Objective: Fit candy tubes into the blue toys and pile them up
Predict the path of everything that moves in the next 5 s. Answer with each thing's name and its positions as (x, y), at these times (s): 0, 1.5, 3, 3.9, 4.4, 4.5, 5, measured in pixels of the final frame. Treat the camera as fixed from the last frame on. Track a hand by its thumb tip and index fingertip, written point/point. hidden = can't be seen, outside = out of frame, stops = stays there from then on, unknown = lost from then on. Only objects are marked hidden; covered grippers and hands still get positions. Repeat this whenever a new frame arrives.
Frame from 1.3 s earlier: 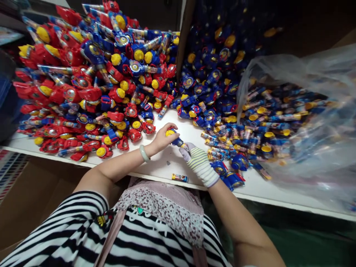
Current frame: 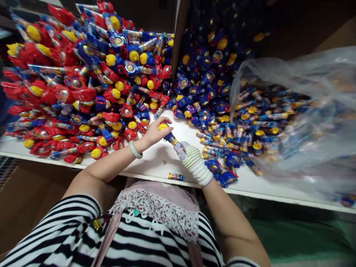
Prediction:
candy tube: hidden (191, 140) (182, 148) (179, 147) hidden hidden hidden
candy tube: (176, 177) (176, 177) (176, 177) (176, 177) (176, 176) (173, 176) (187, 159)
right hand: (175, 144)/(175, 148) (191, 143)/(191, 137) (176, 147)/(178, 150) (174, 142)/(172, 149) (178, 172)/(176, 168) (175, 174)/(174, 173) (184, 162)/(182, 154)

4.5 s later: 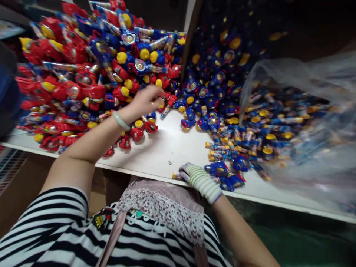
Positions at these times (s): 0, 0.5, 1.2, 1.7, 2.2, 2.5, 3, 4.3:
blue toy: hidden (181, 133) (173, 143) (170, 143) (154, 98) (157, 102) stops
candy tube: (179, 177) (194, 160) (185, 160) (181, 155) hidden hidden hidden hidden
blue toy: hidden hidden hidden hidden (192, 118) (191, 117) (183, 125) (178, 137)
candy tube: hidden hidden hidden hidden hidden hidden (211, 140) (188, 155)
left hand: (157, 95)/(159, 85) (182, 139)/(184, 130) (173, 149)/(179, 140) (172, 145)/(175, 138) (159, 101)/(157, 93) (183, 117)/(184, 110) (188, 126)/(184, 118) (184, 140)/(180, 130)
right hand: (181, 175)/(179, 174) (191, 163)/(189, 155) (183, 151)/(178, 159) (175, 153)/(175, 158) (184, 142)/(185, 135) (213, 147)/(210, 141) (210, 144)/(210, 138) (188, 146)/(180, 155)

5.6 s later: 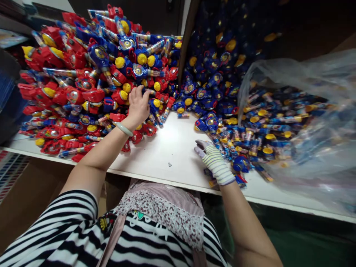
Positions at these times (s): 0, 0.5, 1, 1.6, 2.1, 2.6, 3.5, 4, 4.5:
blue toy: (144, 100) (149, 111) stops
blue toy: hidden (185, 103) (179, 127) (177, 136) (172, 139) (163, 122) hidden hidden hidden
candy tube: hidden hidden (194, 147) (187, 151) (184, 155) (175, 137) hidden hidden hidden
blue toy: hidden hidden hidden hidden hidden hidden (186, 94) (184, 132) (178, 139)
candy tube: hidden hidden hidden hidden hidden hidden hidden (206, 139) (191, 150)
left hand: (152, 104)/(153, 93) (180, 108)/(185, 102) (180, 129)/(180, 120) (178, 140)/(181, 129) (178, 142)/(178, 132) (166, 121)/(164, 113) (186, 100)/(190, 96) (186, 127)/(184, 126) (180, 129)/(180, 131)
right hand: (196, 146)/(195, 139) (181, 122)/(181, 117) (194, 148)/(192, 145) (183, 148)/(182, 149) (182, 147)/(175, 157) (177, 141)/(174, 140) (190, 157)/(186, 151) (204, 143)/(204, 137) (186, 149)/(187, 145)

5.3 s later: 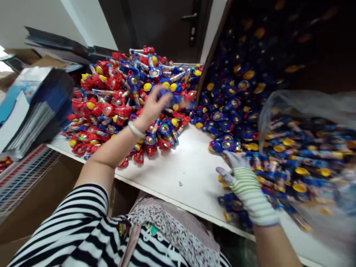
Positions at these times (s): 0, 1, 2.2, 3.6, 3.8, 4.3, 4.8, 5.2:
blue toy: hidden (199, 150) (189, 162) (123, 57) (123, 57) hidden hidden hidden
candy tube: hidden (217, 172) (198, 182) hidden hidden hidden hidden hidden
blue toy: hidden hidden hidden (217, 149) (217, 148) (197, 157) (198, 163) (195, 164)
candy tube: hidden hidden hidden (225, 171) (219, 172) (211, 169) (208, 178) (204, 178)
left hand: (171, 98)/(168, 94) (198, 152)/(204, 142) (195, 167)/(196, 154) unknown
right hand: (217, 168)/(218, 156) (217, 172)/(217, 169) (199, 171)/(187, 180) (226, 177)/(226, 170) (219, 175)/(220, 170) (211, 172)/(211, 164) (203, 170)/(199, 176) (198, 176)/(201, 176)

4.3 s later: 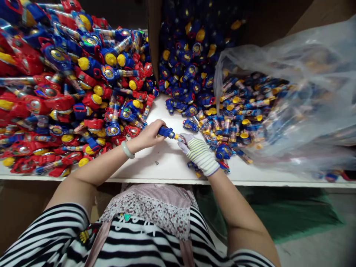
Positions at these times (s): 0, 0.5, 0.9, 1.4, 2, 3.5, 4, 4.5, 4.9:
blue toy: (166, 132) (166, 137) (163, 138) (161, 138) (5, 3) hidden hidden hidden hidden
candy tube: (180, 139) (178, 148) (176, 149) (174, 148) hidden hidden hidden hidden hidden
blue toy: (191, 125) (191, 125) (191, 125) (191, 125) (191, 125) (162, 138) hidden hidden hidden
candy tube: hidden hidden (192, 143) (192, 143) (191, 139) (175, 148) hidden hidden hidden
blue toy: hidden hidden hidden hidden hidden hidden (193, 163) (184, 148) (176, 132)
left hand: (164, 136)/(167, 127) (162, 139)/(171, 134) (160, 141)/(167, 135) (158, 139)/(164, 131) (55, 22)/outside (162, 142)/(168, 133) unknown
right hand: (180, 141)/(180, 134) (172, 142)/(171, 149) (169, 148)/(173, 147) (168, 143)/(170, 147) (192, 141)/(192, 133) (170, 146)/(170, 149) (180, 164)/(187, 144) (190, 157)/(200, 142) (179, 138)/(180, 125)

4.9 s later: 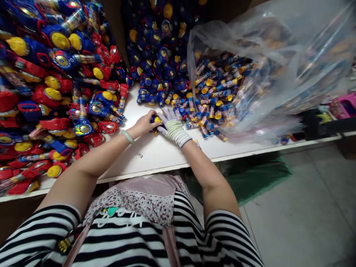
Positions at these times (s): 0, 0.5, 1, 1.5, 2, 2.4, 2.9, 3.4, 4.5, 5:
blue toy: (156, 121) (146, 125) (141, 128) (139, 126) outside hidden hidden hidden hidden hidden
candy tube: hidden (189, 143) (159, 136) (154, 138) outside hidden hidden hidden hidden hidden
blue toy: hidden (165, 123) (165, 123) (165, 123) (165, 123) (165, 123) (169, 122) (146, 120) (132, 127) hidden
candy tube: hidden hidden hidden hidden hidden hidden hidden (180, 121) (148, 143) hidden
left hand: (161, 124)/(158, 115) (149, 124)/(147, 118) (144, 127)/(142, 120) (144, 128)/(143, 120) outside (138, 106)/(135, 99) (172, 128)/(169, 118) (148, 114)/(147, 113) (133, 118)/(131, 113) (150, 110)/(153, 98)
right hand: (160, 127)/(160, 113) (187, 145)/(189, 141) (156, 137)/(159, 134) (149, 141)/(154, 141) (168, 129)/(167, 121) (174, 127)/(173, 123) (186, 124)/(188, 117) (177, 122)/(179, 118) (144, 142)/(143, 143) (169, 135)/(172, 130)

